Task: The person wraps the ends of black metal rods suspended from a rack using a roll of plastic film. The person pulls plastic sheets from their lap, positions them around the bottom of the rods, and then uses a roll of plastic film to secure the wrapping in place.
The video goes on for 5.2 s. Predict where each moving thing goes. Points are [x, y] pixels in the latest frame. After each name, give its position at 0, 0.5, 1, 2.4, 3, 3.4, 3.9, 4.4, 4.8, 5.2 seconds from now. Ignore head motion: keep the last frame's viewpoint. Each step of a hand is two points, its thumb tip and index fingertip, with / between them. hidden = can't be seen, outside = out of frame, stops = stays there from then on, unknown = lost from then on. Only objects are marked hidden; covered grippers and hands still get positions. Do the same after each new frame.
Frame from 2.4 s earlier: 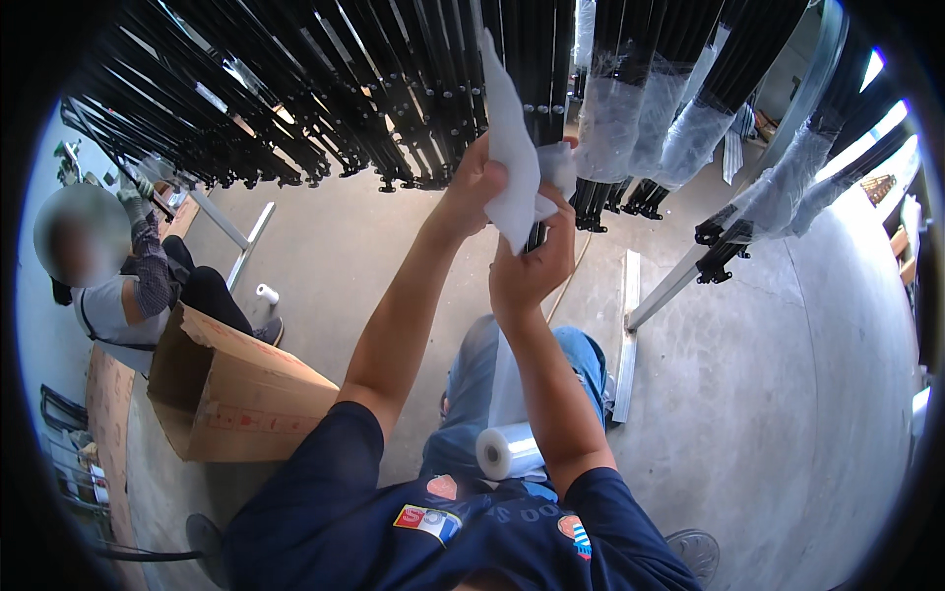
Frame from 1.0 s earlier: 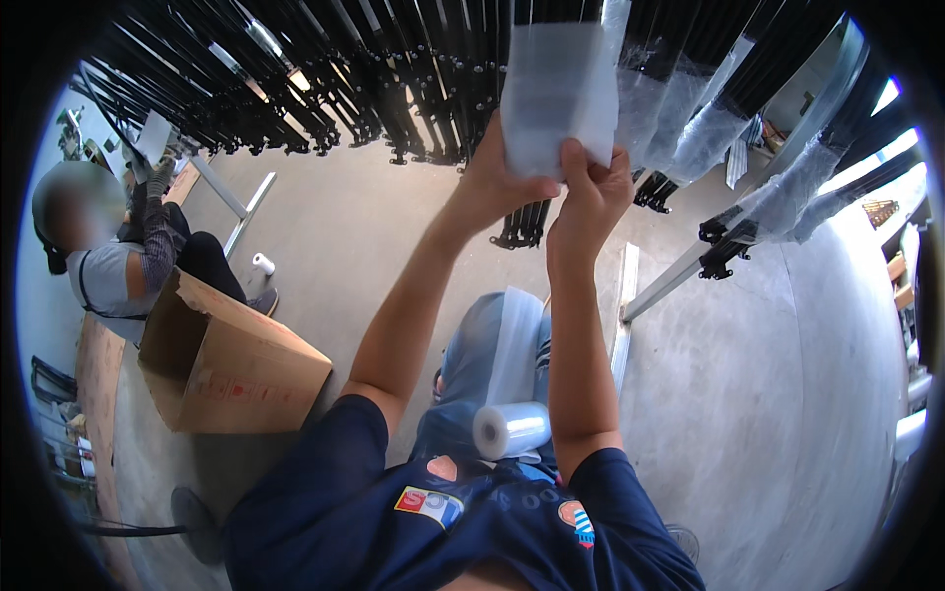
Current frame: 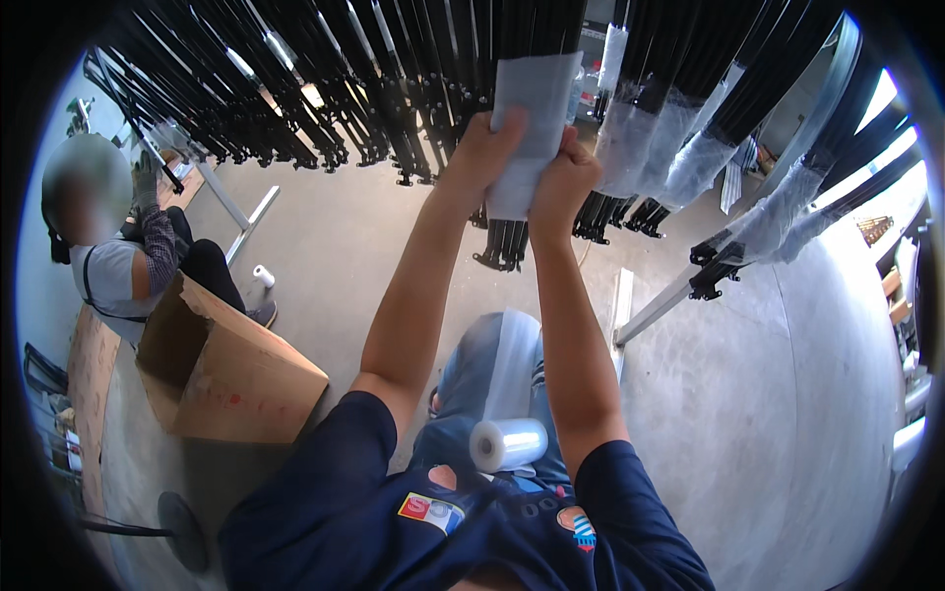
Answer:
roll of clear plastic film: [508, 445] [508, 445] [497, 447] [641, 193] [605, 159] [583, 180] [588, 174] [592, 169] [596, 172] [600, 171]
white foam wrapping sheet: [530, 136] [506, 203] hidden [534, 137] [529, 117] [533, 112] [530, 113] [526, 120] [528, 127] [534, 116]
bundle of black metal rods: [529, 130] [496, 229] [504, 234] [532, 138] [526, 115] [534, 112] [527, 129] [523, 135] [527, 142] [530, 130]
left hand: [531, 117]/[539, 128] [526, 94]/[522, 108] [507, 97]/[521, 94] [541, 155]/[555, 143] [550, 193]/[553, 143] [536, 198]/[549, 151] [546, 185]/[549, 150] [562, 174]/[550, 146] [566, 173]/[555, 147] [565, 177]/[557, 153]
right hand: [558, 152]/[540, 138] [619, 308]/[606, 301] [509, 474]/[501, 416] [712, 195]/[669, 150] [680, 221]/[673, 121] [638, 265]/[652, 158] [583, 227]/[636, 178] [630, 217]/[653, 192] [649, 207]/[652, 187] [661, 111]/[660, 109]

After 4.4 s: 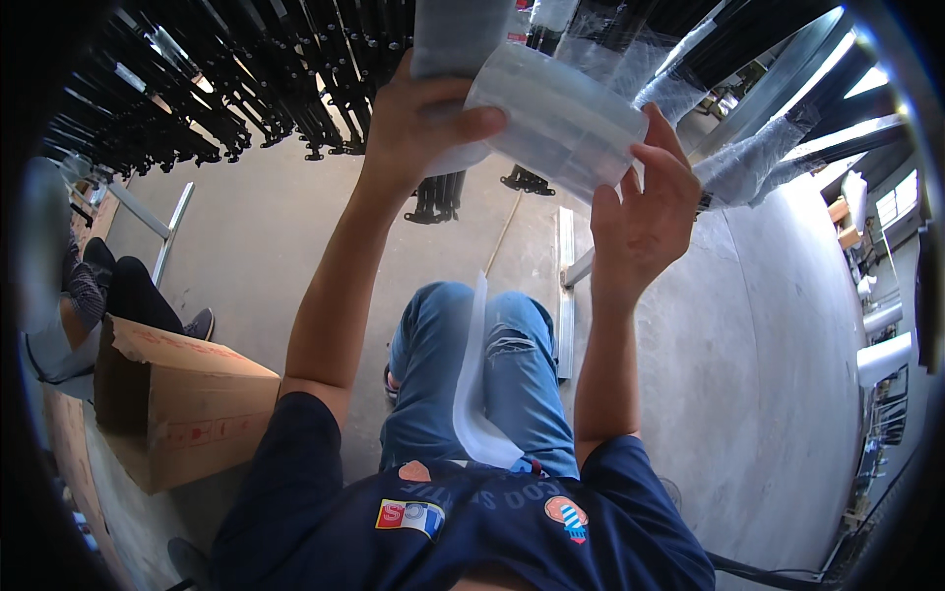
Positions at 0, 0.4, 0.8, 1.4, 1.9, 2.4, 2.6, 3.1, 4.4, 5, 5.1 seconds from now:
roll of clear plastic film: [555, 121] [561, 124] [561, 121] [566, 122] [565, 103] [632, 197] [616, 151] [573, 142] [535, 182] [560, 151] [566, 144]
white foam wrapping sheet: [455, 62] [458, 70] [465, 55] [471, 56] [480, 59] [498, 71] [497, 79] [468, 58] [443, 83] [486, 92] [488, 101]
bundle of black metal rods: [452, 81] [458, 89] [461, 74] [471, 59] [478, 63] [501, 49] [501, 50] [473, 37] [444, 87] [486, 92] [489, 91]
left hand: [507, 126]/[486, 90] [512, 124]/[493, 92] [510, 129]/[495, 98] [523, 128]/[506, 98] [539, 134]/[516, 103] [514, 106]/[527, 87] [500, 91]/[531, 95] [503, 93]/[499, 83] [421, 98]/[431, 103] [420, 97]/[431, 125] [414, 96]/[438, 120]
right hand: [598, 175]/[631, 146] [623, 163]/[627, 139] [635, 46]/[632, 44] [624, 232]/[637, 221] [570, 159]/[567, 103] [670, 211]/[630, 134] [668, 170]/[579, 102] [626, 137]/[577, 104] [516, 162]/[590, 138] [486, 94]/[512, 63] [487, 90]/[490, 64]

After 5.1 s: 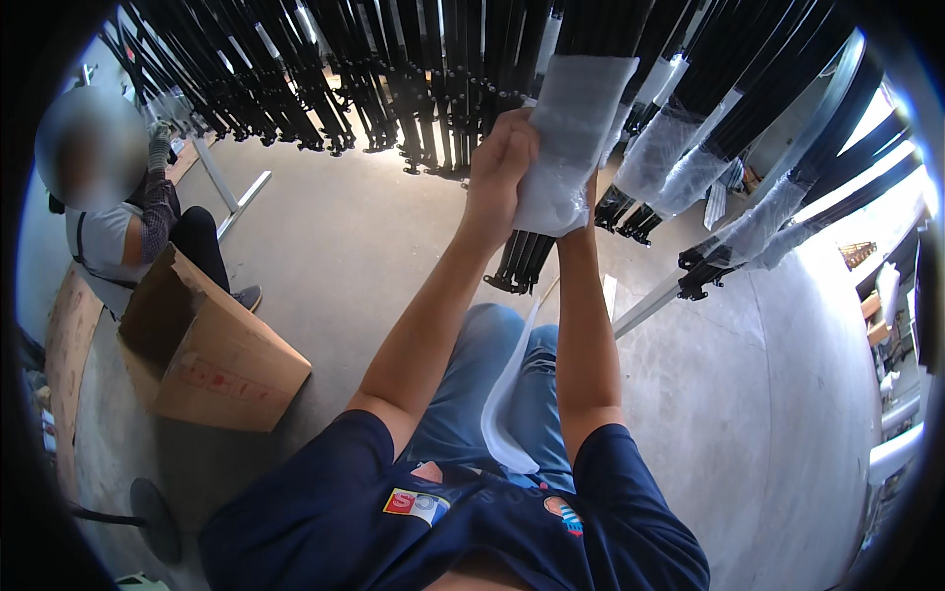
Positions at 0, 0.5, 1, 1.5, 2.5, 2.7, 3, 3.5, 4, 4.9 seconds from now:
roll of clear plastic film: [617, 187] [635, 168] [724, 222] [635, 208] [627, 185] [622, 167] [576, 158] [497, 149] [497, 207] [507, 232]
white foam wrapping sheet: [571, 145] [594, 152] [570, 139] [584, 138] [575, 140] [576, 139] [582, 145] [610, 156] [597, 146] [620, 140]
bundle of black metal rods: [573, 139] [589, 158] [570, 141] [581, 149] [570, 153] [571, 155] [577, 156] [604, 164] [587, 167] [617, 150]
left hand: [527, 131]/[538, 152] [560, 220]/[576, 151] [549, 193]/[559, 137] [576, 219]/[580, 140] [543, 202]/[572, 136] [544, 204]/[571, 142] [548, 212]/[576, 147] [570, 217]/[563, 139] [550, 217]/[494, 128] [543, 216]/[500, 156]
right hand: [567, 144]/[570, 126] [607, 162]/[647, 151] [693, 215]/[776, 230] [589, 189]/[679, 226] [586, 188]/[669, 183] [594, 186]/[659, 160] [578, 162]/[582, 137] [588, 165]/[558, 135] [582, 183]/[566, 166] [561, 216]/[587, 194]

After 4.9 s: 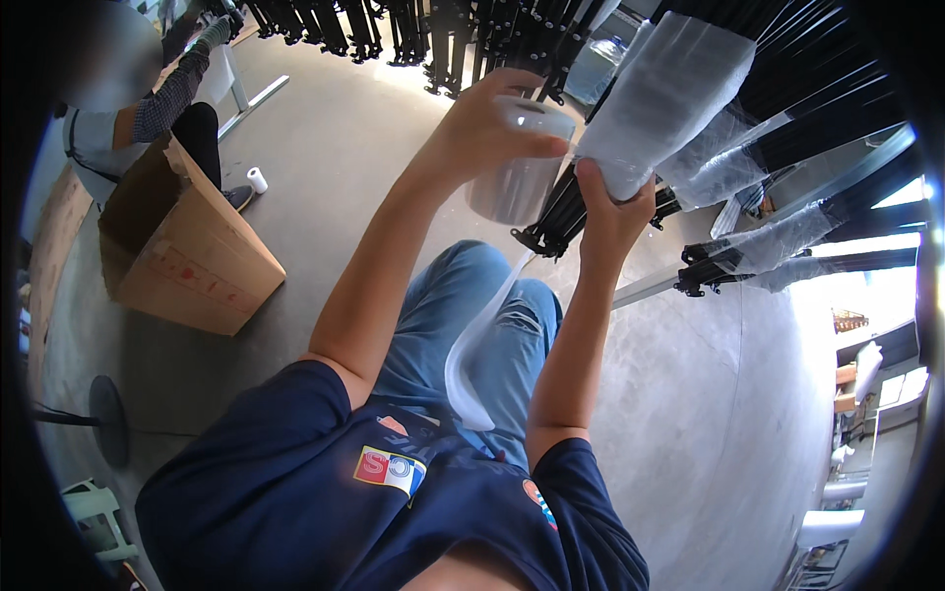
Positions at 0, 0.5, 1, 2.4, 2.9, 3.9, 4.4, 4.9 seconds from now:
roll of clear plastic film: [520, 163] [621, 262] [667, 208] [640, 165] [614, 143] [549, 97] [470, 41] [694, 136]
white foam wrapping sheet: [664, 103] [662, 84] [640, 86] [635, 98] [648, 93] [655, 98] [646, 98] [640, 36]
bundle of black metal rods: [659, 112] [656, 93] [640, 86] [613, 126] [625, 122] [647, 109] [649, 92] [654, 26]
left hand: [565, 153]/[531, 85] [658, 210]/[643, 156] [701, 264]/[674, 198] [564, 206]/[575, 138] [564, 185]/[575, 146] [571, 116]/[529, 61] [441, 4]/[491, 14] [718, 140]/[657, 100]
right hand: [582, 161]/[615, 148] [579, 162]/[617, 157] [641, 235]/[637, 197] [599, 178]/[630, 146] [603, 140]/[626, 114] [631, 136]/[661, 119] [618, 111]/[627, 99] [590, 144]/[626, 118]

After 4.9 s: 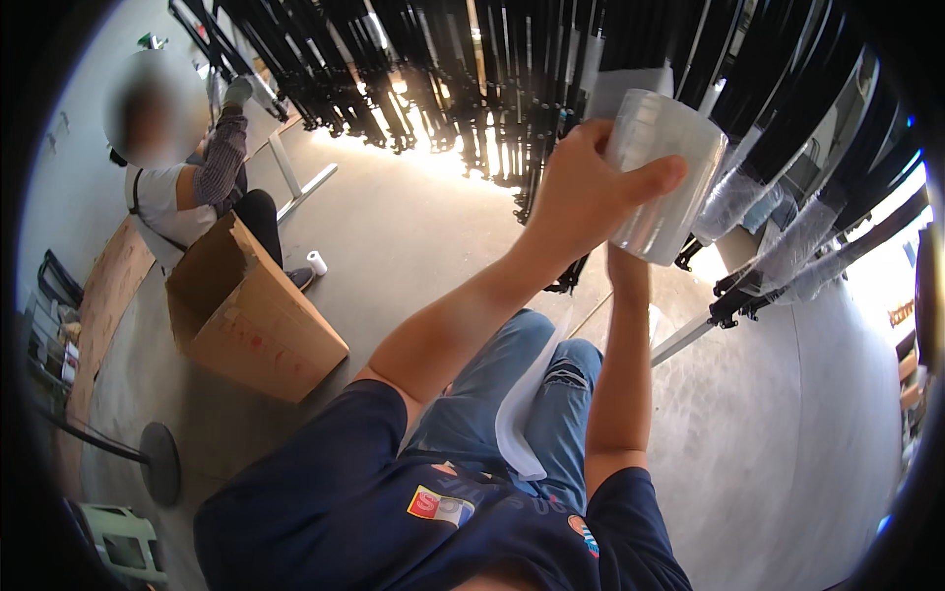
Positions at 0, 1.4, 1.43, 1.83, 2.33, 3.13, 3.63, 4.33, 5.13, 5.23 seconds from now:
roll of clear plastic film: [664, 174] [655, 163] [657, 166] [600, 134] [517, 98] [458, 57] [700, 123] [706, 135] [525, 63] [523, 59]
white foam wrapping sheet: [617, 95] [587, 138] [588, 140] [597, 140] [577, 134] [607, 144] [609, 144] [612, 145] stops
bundle of black metal rods: [626, 81] [587, 138] [588, 140] [593, 153] [577, 134] [612, 124] [586, 212] [617, 124] stops
left hand: [676, 172]/[633, 151] [618, 141]/[594, 131] [618, 141]/[594, 132] [569, 117]/[574, 133] [542, 94]/[554, 94] [374, 31]/[477, 15] [740, 128]/[647, 74] [628, 68]/[624, 92] [519, 62]/[486, 48] [530, 94]/[532, 73]
right hand: [595, 204]/[625, 173] [624, 186]/[698, 161] [627, 185]/[697, 160] [606, 142]/[630, 113] [595, 128]/[599, 101] [614, 139]/[643, 114] [649, 209]/[699, 161] [735, 187]/[710, 147] [596, 93]/[586, 80] [590, 98]/[584, 83]

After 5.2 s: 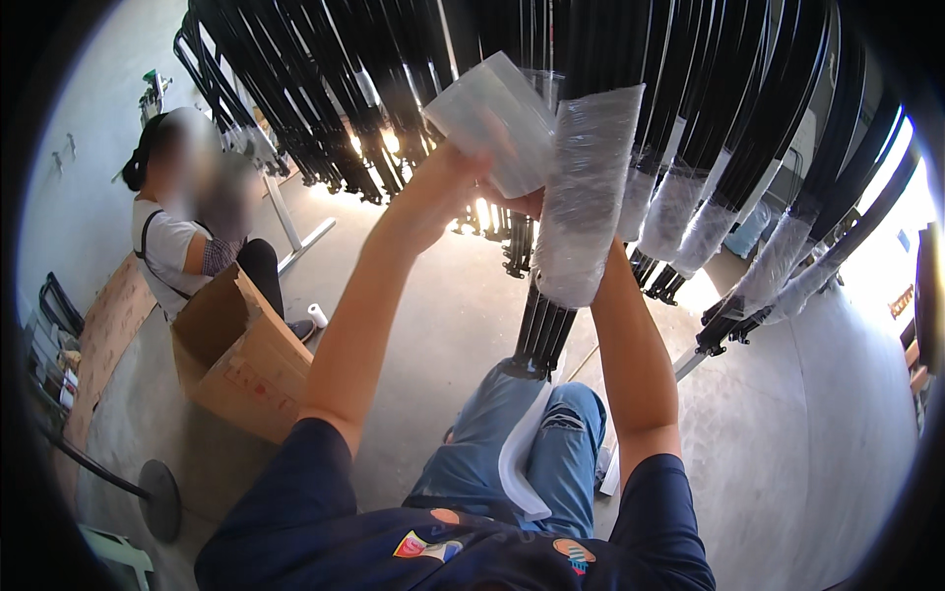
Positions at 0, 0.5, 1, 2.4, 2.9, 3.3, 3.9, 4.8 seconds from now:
roll of clear plastic film: [493, 124] [460, 109] [692, 92] [624, 107] [530, 87] [528, 98] [480, 97] [302, 161]
white foam wrapping sheet: [586, 195] [578, 195] [567, 250] [555, 187] [569, 193] [580, 195] [567, 197] [623, 198]
bundle of black metal rods: [589, 177] [581, 174] [569, 238] [560, 164] [574, 168] [585, 166] [573, 169] [627, 172]
left hand: [497, 161]/[503, 136] [486, 136]/[437, 78] [708, 160]/[616, 73] [564, 90]/[565, 82] [544, 108]/[550, 111] [565, 114]/[513, 84] [524, 126]/[456, 76] [331, 165]/[260, 146]
right hand: [557, 155]/[552, 140] [576, 115]/[575, 107] [683, 186]/[670, 126] [643, 94]/[612, 92] [598, 99]/[570, 95] [609, 90]/[592, 86] [563, 108]/[550, 90] [647, 107]/[604, 89]

